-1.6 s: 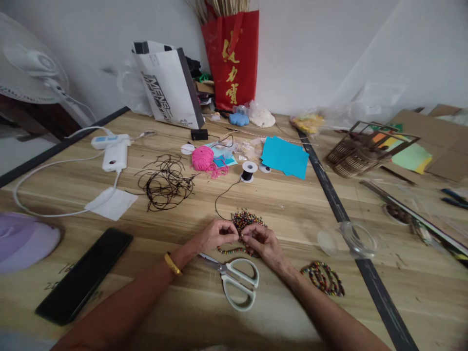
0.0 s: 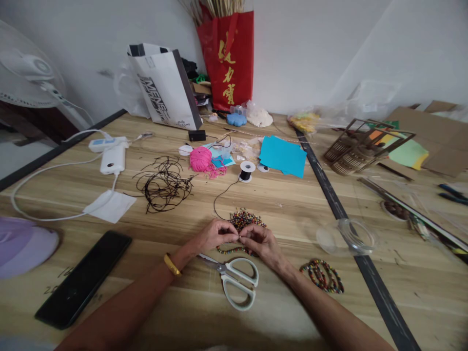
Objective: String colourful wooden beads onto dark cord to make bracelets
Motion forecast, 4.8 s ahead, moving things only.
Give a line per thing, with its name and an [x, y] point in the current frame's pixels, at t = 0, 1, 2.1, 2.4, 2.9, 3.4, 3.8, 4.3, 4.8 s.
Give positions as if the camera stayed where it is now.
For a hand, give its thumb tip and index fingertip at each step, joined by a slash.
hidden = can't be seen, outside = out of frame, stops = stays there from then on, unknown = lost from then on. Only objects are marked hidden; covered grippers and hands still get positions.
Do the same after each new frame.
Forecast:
left hand: [239, 238]/[239, 241] [238, 243]/[236, 238] [238, 241]/[240, 240] [238, 243]/[238, 243] [235, 238]/[231, 238] [231, 234]/[227, 233] [230, 230]/[225, 229] [236, 236]/[232, 239] [240, 243]/[234, 249]
right hand: [240, 239]/[241, 240] [239, 242]/[240, 239] [242, 240]/[241, 242] [242, 239]/[242, 240] [257, 246]/[258, 252] [250, 250]/[250, 252] [249, 246]/[248, 250] [240, 241]/[237, 246] [242, 240]/[238, 242]

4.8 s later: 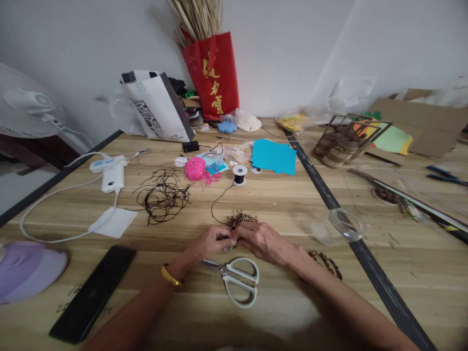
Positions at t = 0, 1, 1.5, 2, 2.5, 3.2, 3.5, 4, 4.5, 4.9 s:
strand of colourful wooden beads: [230, 245] [238, 237] [237, 236] [236, 237] [234, 238] [227, 239] [227, 240] [228, 242] stops
left hand: [238, 243]/[233, 250] [241, 227]/[237, 233] [239, 226]/[236, 231] [236, 231]/[233, 232] [236, 231]/[230, 232] [233, 230]/[228, 232] [233, 232]/[228, 231] [234, 233]/[228, 233] [235, 230]/[229, 230] [235, 228]/[231, 228]
right hand: [239, 240]/[236, 242] [243, 229]/[241, 227] [243, 226]/[241, 231] [241, 228]/[240, 232] [240, 231]/[240, 234] [237, 235]/[236, 238] [236, 239]/[232, 242] [235, 231]/[237, 234] stops

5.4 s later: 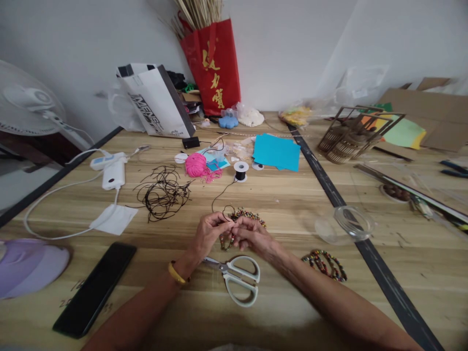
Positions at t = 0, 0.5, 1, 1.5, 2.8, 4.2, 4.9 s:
strand of colourful wooden beads: [229, 241] [229, 238] [229, 238] [229, 238] [229, 231] [235, 234] [235, 234]
right hand: [232, 231]/[235, 231] [235, 224]/[236, 226] [238, 222]/[239, 227] [237, 222]/[239, 227] [232, 231]/[237, 235] [234, 228]/[231, 227] [236, 227]/[232, 226]

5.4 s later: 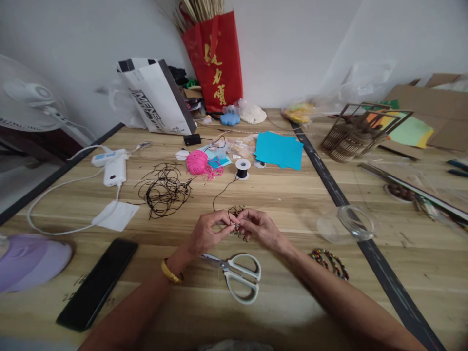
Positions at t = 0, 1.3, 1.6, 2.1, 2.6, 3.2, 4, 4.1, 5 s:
strand of colourful wooden beads: [238, 232] [236, 231] [235, 232] [234, 233] [234, 233] [235, 232] [232, 231] [231, 233] [228, 240]
right hand: [238, 221]/[238, 224] [240, 224]/[238, 227] [239, 223]/[239, 227] [236, 223]/[236, 227] [237, 222]/[238, 226] [238, 220]/[239, 224] [239, 229]/[237, 233] [238, 233]/[235, 233] [238, 232]/[236, 237]

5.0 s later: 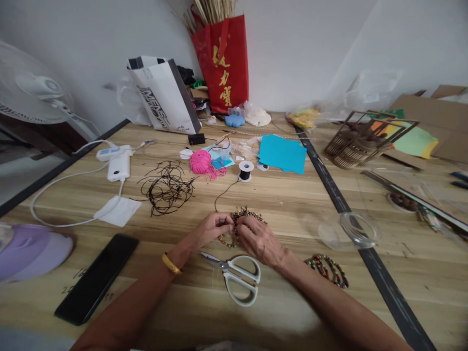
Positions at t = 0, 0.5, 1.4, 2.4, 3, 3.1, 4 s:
right hand: [240, 233]/[238, 238] [240, 230]/[236, 236] [241, 230]/[232, 229] [238, 225]/[237, 226] [238, 230]/[239, 231] stops

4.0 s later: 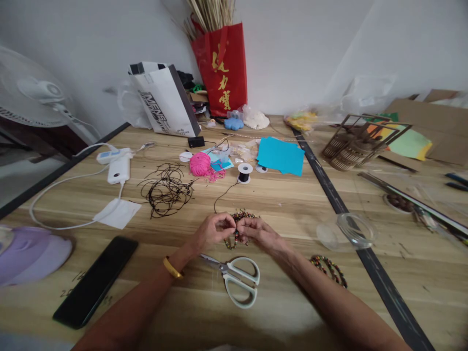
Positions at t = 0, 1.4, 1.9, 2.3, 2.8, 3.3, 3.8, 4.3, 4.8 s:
left hand: [236, 231]/[235, 229] [228, 231]/[229, 238] [232, 229]/[232, 237] [236, 230]/[234, 234] [234, 232]/[232, 238] [231, 239]/[228, 245] [233, 235]/[228, 243] [233, 236]/[236, 233] [234, 240]/[234, 239]
right hand: [238, 230]/[238, 234] [237, 228]/[240, 231] [241, 228]/[238, 233] [240, 227]/[239, 232] [240, 233]/[237, 237] [238, 237]/[238, 244] [238, 234]/[236, 241] [235, 234]/[237, 240] [233, 237]/[234, 243]

